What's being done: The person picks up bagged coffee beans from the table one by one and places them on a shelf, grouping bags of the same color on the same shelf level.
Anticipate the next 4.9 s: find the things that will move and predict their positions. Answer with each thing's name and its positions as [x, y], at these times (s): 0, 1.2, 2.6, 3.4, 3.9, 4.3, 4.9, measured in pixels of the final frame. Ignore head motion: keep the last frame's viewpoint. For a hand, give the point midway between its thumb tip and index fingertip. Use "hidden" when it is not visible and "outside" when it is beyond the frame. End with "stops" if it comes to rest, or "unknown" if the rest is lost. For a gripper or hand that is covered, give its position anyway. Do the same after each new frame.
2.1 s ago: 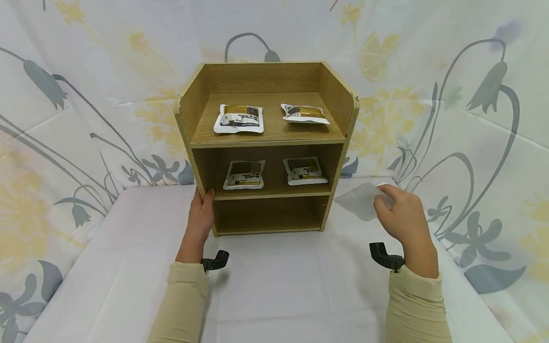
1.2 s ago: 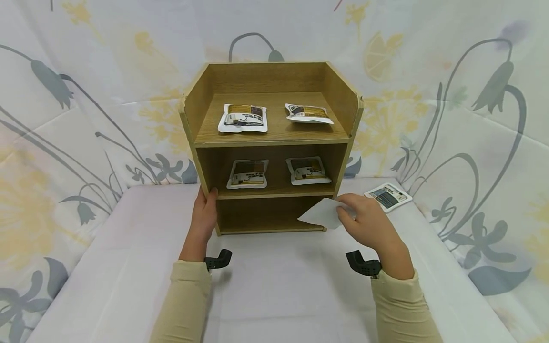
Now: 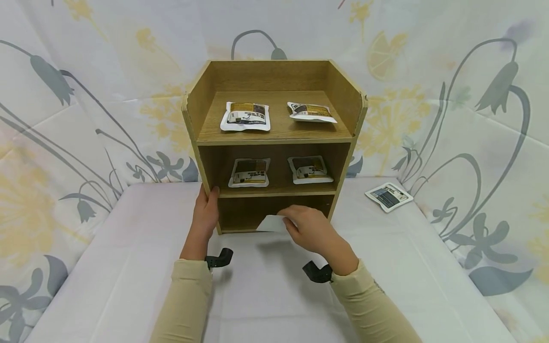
white and dark green coffee bag: [276, 225] [256, 224] [250, 212] stops
right hand: [283, 218] [262, 223] [250, 224] [249, 224] [256, 224] [263, 225] [274, 226]

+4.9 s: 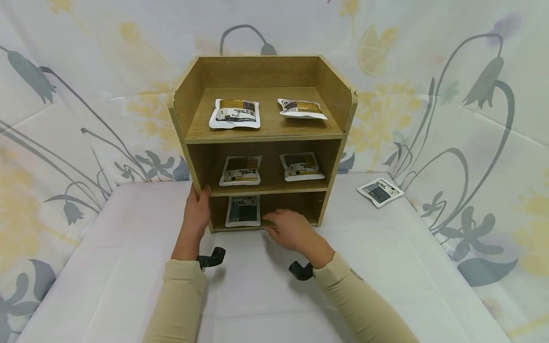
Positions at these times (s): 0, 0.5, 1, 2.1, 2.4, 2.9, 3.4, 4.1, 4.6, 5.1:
right hand: [267, 224] [282, 229] [301, 233] [331, 223] [335, 215] [342, 204] [346, 197] [352, 190] [358, 190] [362, 190]

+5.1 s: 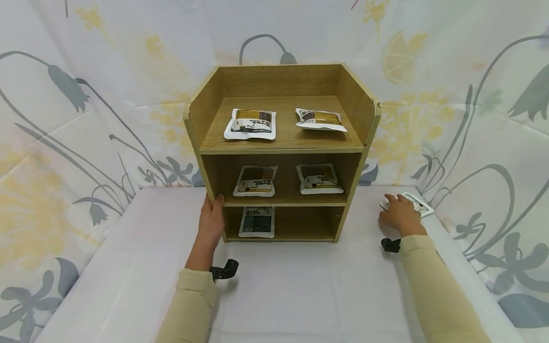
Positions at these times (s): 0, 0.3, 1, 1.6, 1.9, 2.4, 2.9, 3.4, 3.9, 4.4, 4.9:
white and dark green coffee bag: [410, 206] [409, 205] [411, 204] [413, 206] [406, 208] [402, 210] [397, 211] [391, 217] [384, 220] [380, 227] [368, 236]
right hand: [385, 203] [388, 205] [397, 210] [402, 208] [401, 209] [403, 209] [404, 203] [405, 204] [399, 205] [397, 210] [383, 218]

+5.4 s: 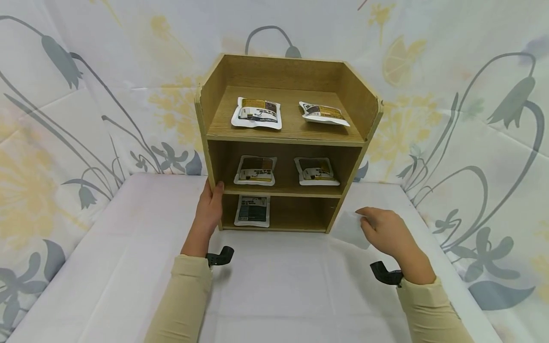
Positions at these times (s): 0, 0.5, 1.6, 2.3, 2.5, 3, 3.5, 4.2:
white and dark green coffee bag: [352, 229] [337, 231] [303, 227] [302, 217] [301, 217] [298, 220] [301, 217] [302, 213]
right hand: [362, 215] [346, 219] [313, 219] [310, 211] [309, 212] [302, 222] stops

